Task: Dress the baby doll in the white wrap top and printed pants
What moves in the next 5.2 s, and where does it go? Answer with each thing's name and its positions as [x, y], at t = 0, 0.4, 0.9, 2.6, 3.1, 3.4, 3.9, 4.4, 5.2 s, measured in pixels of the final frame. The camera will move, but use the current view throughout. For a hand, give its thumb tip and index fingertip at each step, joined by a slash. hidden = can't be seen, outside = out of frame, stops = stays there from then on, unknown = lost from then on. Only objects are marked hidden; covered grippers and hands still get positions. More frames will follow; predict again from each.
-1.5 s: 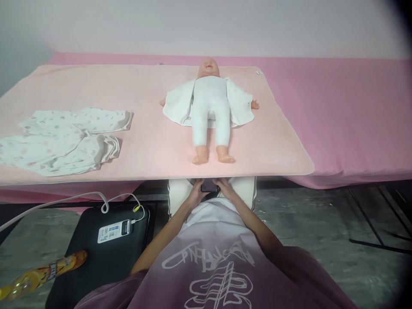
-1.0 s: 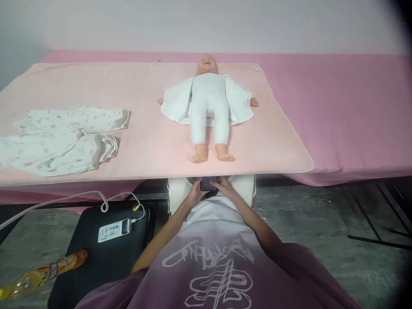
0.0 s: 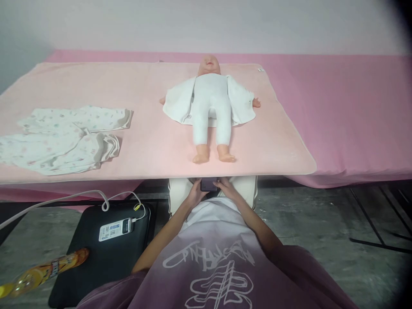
printed baby pants: [79, 118] [79, 118] [79, 118] [79, 118] [79, 119] [59, 111] [166, 79] hidden [230, 53]
left hand: [202, 177]/[209, 175] [204, 178]/[207, 174] [205, 178]/[207, 173] [143, 206]/[152, 203] unknown
right hand: [213, 182]/[212, 179] [214, 182]/[213, 180] [211, 184]/[211, 178] [184, 165]/[184, 169] [118, 129]/[113, 122] [101, 114]/[102, 113] unknown

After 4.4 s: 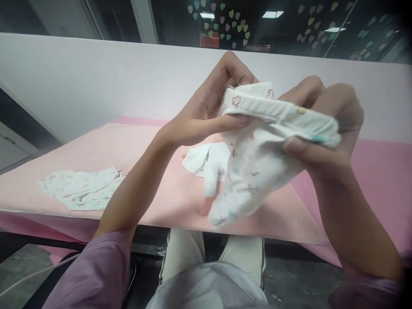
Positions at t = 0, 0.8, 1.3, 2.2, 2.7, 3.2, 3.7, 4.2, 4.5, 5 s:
printed baby pants: [261, 150] [240, 160] [234, 163] [233, 182] [223, 193] [210, 212] [211, 207] [228, 194] [230, 191] [226, 189]
left hand: [246, 115]/[243, 96] [231, 117]/[220, 124] [234, 130]/[231, 135] [223, 177]/[227, 170] [212, 194]/[215, 194] [208, 213]/[211, 210] [202, 202]/[203, 208] [208, 188]/[211, 181] [232, 180]/[228, 179] [225, 182]/[225, 181]
right hand: [279, 145]/[299, 140] [260, 155]/[264, 155] [238, 168]/[235, 162] [234, 187]/[223, 177] [229, 200]/[226, 199] [219, 205]/[224, 210] [217, 203]/[215, 199] [233, 174]/[231, 181] [235, 179]/[235, 183] [234, 187]/[227, 183]

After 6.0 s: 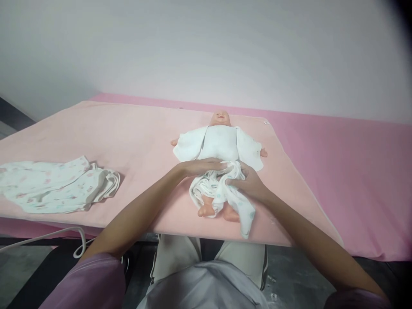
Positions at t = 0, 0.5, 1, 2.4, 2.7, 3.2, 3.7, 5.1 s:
printed baby pants: [223, 190] [223, 193] [225, 192] [222, 194] [222, 193] [223, 192] [225, 191] [239, 215]
left hand: [229, 173]/[227, 177] [215, 192]/[222, 182] [219, 187]/[223, 181] [218, 184]/[226, 182] [218, 189]/[225, 184] [219, 191]/[224, 185] [218, 198]/[220, 190] [229, 212]/[239, 198]
right hand: [225, 183]/[225, 169] [232, 192]/[228, 182] [234, 181]/[231, 179] [236, 182]/[229, 178] [237, 186]/[226, 185] [237, 184]/[225, 181] [237, 184]/[227, 185] [247, 220]/[250, 217]

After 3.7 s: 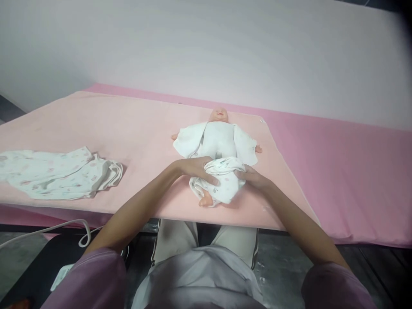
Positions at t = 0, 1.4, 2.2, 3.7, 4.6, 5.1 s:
printed baby pants: [222, 180] [234, 202] [229, 197] [220, 178] [217, 166] [217, 163]
left hand: [216, 186]/[217, 180] [226, 199]/[234, 188] [220, 197]/[228, 176] [209, 152]/[202, 159] [210, 129]/[204, 137] [205, 125]/[207, 137]
right hand: [233, 173]/[224, 176] [241, 206]/[244, 204] [233, 205]/[237, 197] [233, 151]/[236, 163] [228, 134]/[233, 143] unknown

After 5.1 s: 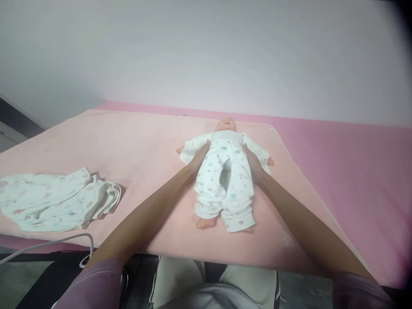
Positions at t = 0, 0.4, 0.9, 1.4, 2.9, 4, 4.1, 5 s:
printed baby pants: [225, 182] [227, 181] [227, 178] [227, 173] [229, 190] stops
white wrap top: [225, 144] [225, 144] [225, 144] [225, 144] [225, 144] [227, 151] [226, 150] [227, 154]
left hand: [212, 141]/[214, 152] [220, 138]/[215, 143] [216, 133]/[213, 139] [203, 192]/[202, 184] [207, 223]/[211, 213] [209, 174]/[205, 177] [210, 174]/[207, 178] [191, 156]/[184, 157]

